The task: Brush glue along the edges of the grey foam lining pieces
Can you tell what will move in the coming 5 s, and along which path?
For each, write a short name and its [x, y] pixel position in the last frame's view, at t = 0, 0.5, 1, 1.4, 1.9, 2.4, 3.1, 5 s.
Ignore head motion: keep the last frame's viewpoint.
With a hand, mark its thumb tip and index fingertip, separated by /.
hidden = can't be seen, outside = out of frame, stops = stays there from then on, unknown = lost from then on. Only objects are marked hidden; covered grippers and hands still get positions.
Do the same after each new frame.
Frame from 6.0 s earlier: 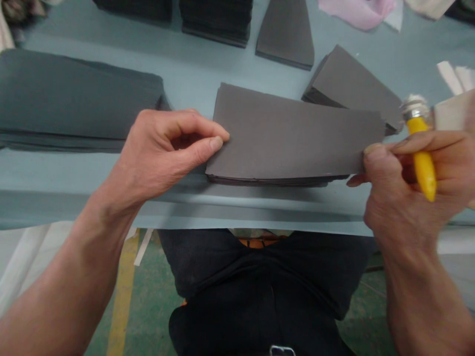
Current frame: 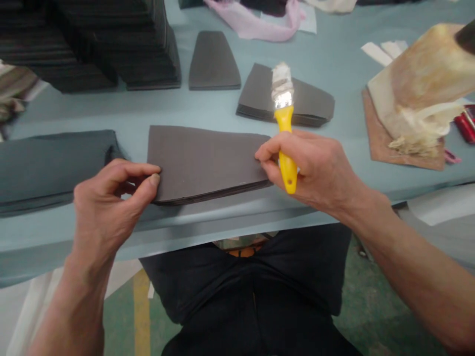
yellow-handled glue brush: [284, 121] [279, 108] [271, 117] [270, 119] [256, 136] [254, 139] [248, 146] [303, 126]
grey foam lining piece: [209, 162] [205, 162] [201, 162] [202, 157] [199, 161] [197, 160] [205, 159] [219, 153]
left hand: [155, 177]/[157, 171] [156, 176]/[159, 172] [155, 172]/[157, 168] [218, 172]/[225, 155] [221, 170]/[225, 170] [220, 171]/[228, 159] [219, 176]/[207, 138] unknown
right hand: [270, 161]/[262, 162] [228, 176]/[256, 152] [233, 178]/[249, 153] [225, 173]/[246, 153] [230, 171]/[230, 171] [230, 170]/[234, 175] [232, 172]/[234, 176] [288, 133]/[280, 129]

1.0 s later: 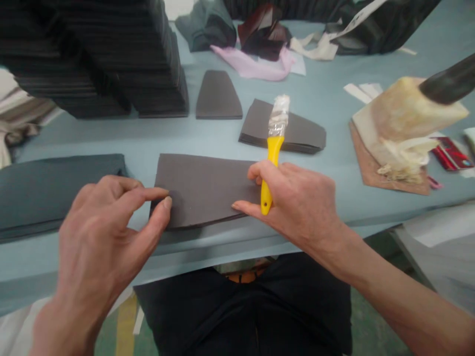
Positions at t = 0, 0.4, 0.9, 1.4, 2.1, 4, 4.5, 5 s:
yellow-handled glue brush: [274, 148] [273, 150] [261, 166] [259, 169] [253, 173] [304, 159] [288, 159] [280, 158]
grey foam lining piece: [209, 189] [210, 184] [208, 188] [205, 187] [213, 186] [230, 185] [213, 187] [207, 187]
left hand: [166, 199]/[166, 193] [225, 198]/[231, 181] [228, 197]/[231, 195] [227, 197]/[234, 185] [226, 201]/[214, 164] unknown
right hand: [238, 202]/[254, 180] [231, 198]/[251, 180] [237, 198]/[237, 197] [237, 197]/[240, 201] [238, 198]/[239, 202] [291, 166]/[282, 160] [272, 174]/[274, 162] [268, 172]/[269, 160]

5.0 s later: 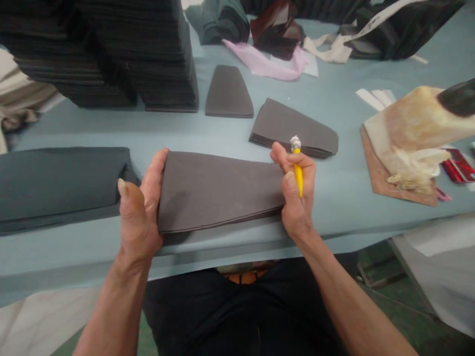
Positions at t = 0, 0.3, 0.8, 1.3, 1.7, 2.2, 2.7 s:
yellow-handled glue brush: [298, 162] [297, 164] [296, 168] [272, 145] [253, 150] [256, 148] [296, 138]
grey foam lining piece: [220, 190] [222, 190] [223, 192] [215, 189] [208, 189] [209, 190] [217, 192]
left hand: [110, 174]/[167, 154] [120, 166]/[168, 153] [92, 174]/[163, 151] [200, 245]/[154, 169] [206, 239]/[161, 169] [202, 238]/[160, 166] [178, 205]/[169, 148]
right hand: [284, 177]/[283, 164] [283, 178]/[283, 164] [281, 179]/[281, 167] [241, 189]/[249, 167] [228, 189]/[231, 172] [229, 191]/[234, 175] [262, 171]/[261, 160]

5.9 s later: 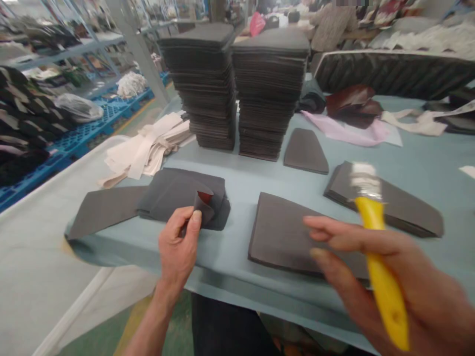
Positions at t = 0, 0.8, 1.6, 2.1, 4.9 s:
yellow-handled glue brush: [376, 237] [221, 184] [258, 192] [412, 194] [421, 234]
dark teal fabric piece: [182, 194] [174, 203] [210, 225] [269, 206] [278, 226]
left hand: [198, 213]/[202, 217] [182, 242]/[202, 243] [177, 217]/[180, 206] [218, 205]/[214, 201] unknown
right hand: [295, 247]/[305, 245] [202, 201]/[201, 196] [243, 213]/[238, 205] [356, 209]/[361, 201] [382, 247]/[391, 242]

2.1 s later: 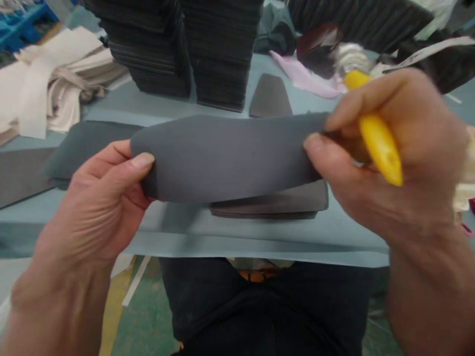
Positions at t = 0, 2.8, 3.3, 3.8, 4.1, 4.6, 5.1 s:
yellow-handled glue brush: [367, 109] [356, 169] [398, 174] [438, 125] [429, 101] [416, 101] [383, 112]
dark teal fabric piece: [226, 156] [239, 183] [242, 187] stops
right hand: [311, 141]/[317, 129] [327, 185]/[333, 180] [364, 181]/[371, 185] outside/[410, 117] [474, 66]/[401, 105] [451, 66]/[395, 104] [373, 95]/[364, 114]

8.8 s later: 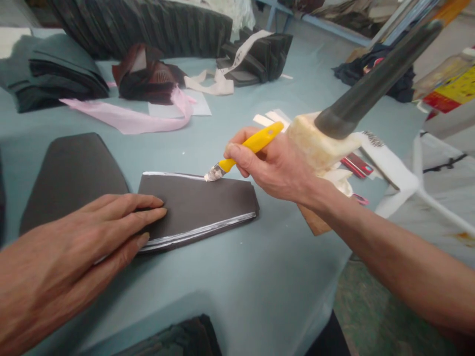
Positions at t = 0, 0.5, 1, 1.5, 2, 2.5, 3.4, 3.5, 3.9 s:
yellow-handled glue brush: [242, 152] [285, 160] [358, 187] [346, 219] [451, 311] hidden hidden hidden hidden
grey foam lining piece: [197, 206] [197, 206] [195, 206] [195, 201] [155, 179] hidden hidden hidden outside
right hand: [215, 146]/[232, 164] [261, 159]/[269, 173] [337, 175]/[327, 191] [347, 210]/[326, 217] unknown

